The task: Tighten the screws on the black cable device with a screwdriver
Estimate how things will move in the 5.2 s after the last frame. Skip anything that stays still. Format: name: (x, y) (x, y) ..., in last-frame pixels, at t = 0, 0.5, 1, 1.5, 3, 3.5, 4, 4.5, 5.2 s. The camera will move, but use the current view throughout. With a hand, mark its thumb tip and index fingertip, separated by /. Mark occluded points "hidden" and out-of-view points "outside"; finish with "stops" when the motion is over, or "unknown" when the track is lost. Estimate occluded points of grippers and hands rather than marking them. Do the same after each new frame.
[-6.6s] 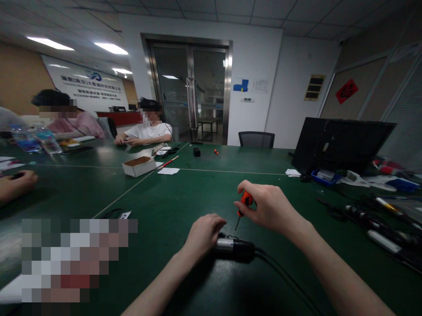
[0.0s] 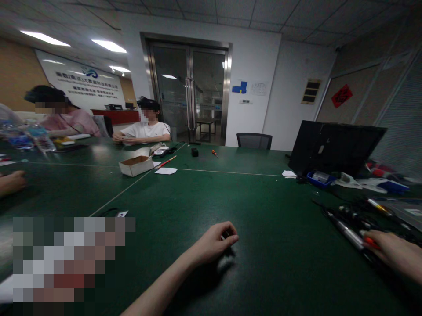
orange-handled screwdriver: (371, 241) (372, 245) (374, 248) (367, 244) (240, 250) (252, 247) (250, 246) (245, 207) (232, 211)
black and silver cabled device: (354, 238) (354, 238) (354, 238) (355, 237) (221, 251) (220, 249) stops
left hand: (238, 238)/(236, 241) (237, 238)/(236, 243) (238, 241)/(236, 243) (238, 242)/(237, 243) (221, 268)/(231, 240) (222, 266)/(227, 242) (220, 261)/(227, 246) (218, 259)/(225, 245) (222, 256)/(226, 243)

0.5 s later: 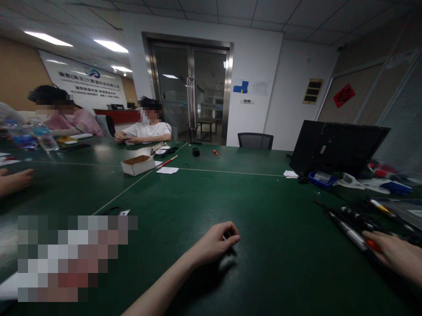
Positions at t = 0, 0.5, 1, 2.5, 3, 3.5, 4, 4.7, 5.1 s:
orange-handled screwdriver: (375, 245) (376, 249) (369, 245) (241, 249) (254, 246) (251, 245) (247, 207) (234, 211) (232, 212)
black and silver cabled device: (356, 238) (356, 238) (358, 238) (222, 250) stops
left hand: (239, 238)/(238, 242) (239, 240)/(238, 242) (239, 241)/(238, 243) (222, 267)/(232, 239) (223, 265)/(228, 241) (222, 260)/(229, 245) (219, 258)/(226, 244) (223, 256)/(228, 242) (223, 256)/(228, 243)

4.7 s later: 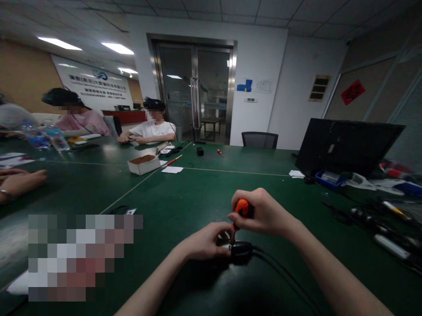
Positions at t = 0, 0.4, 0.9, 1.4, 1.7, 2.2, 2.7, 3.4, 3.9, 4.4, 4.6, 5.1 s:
left hand: (229, 257)/(233, 243) (229, 257)/(233, 244) (230, 256)/(234, 244) (230, 256)/(233, 244) (230, 256)/(234, 243) (235, 256)/(238, 245) (229, 262)/(236, 242) (235, 252)/(237, 253) (234, 252)/(239, 252) stops
right hand: (229, 218)/(237, 216) (229, 220)/(235, 215) (228, 222)/(232, 216) (228, 221)/(233, 216) (225, 222)/(227, 210) (234, 217)/(232, 208) (237, 217)/(234, 211) (237, 218)/(233, 208) (239, 218)/(234, 209) (237, 217)/(236, 209) (242, 216)/(238, 211) (241, 217)/(238, 212)

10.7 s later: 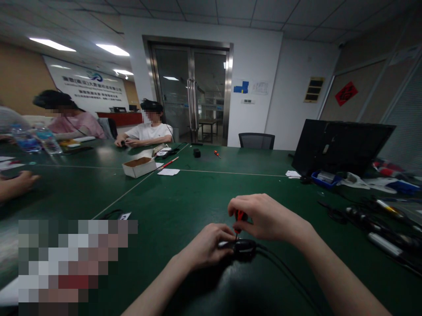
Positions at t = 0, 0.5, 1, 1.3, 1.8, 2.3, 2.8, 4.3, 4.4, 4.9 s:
left hand: (233, 254)/(238, 256) (233, 255)/(238, 255) (231, 254)/(236, 257) (232, 255)/(238, 256) (233, 255)/(239, 251) (232, 256)/(239, 245) (229, 261)/(239, 245) (227, 256)/(238, 240) stops

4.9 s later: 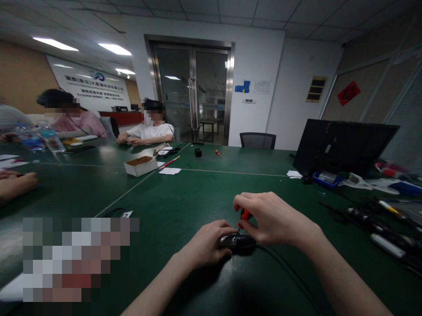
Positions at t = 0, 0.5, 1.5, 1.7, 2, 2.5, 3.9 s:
right hand: (242, 222)/(238, 216) (239, 218)/(239, 213) (237, 223)/(238, 216) (240, 219)/(237, 215) (236, 223)/(242, 217) (234, 217)/(246, 214) (240, 223)/(242, 215)

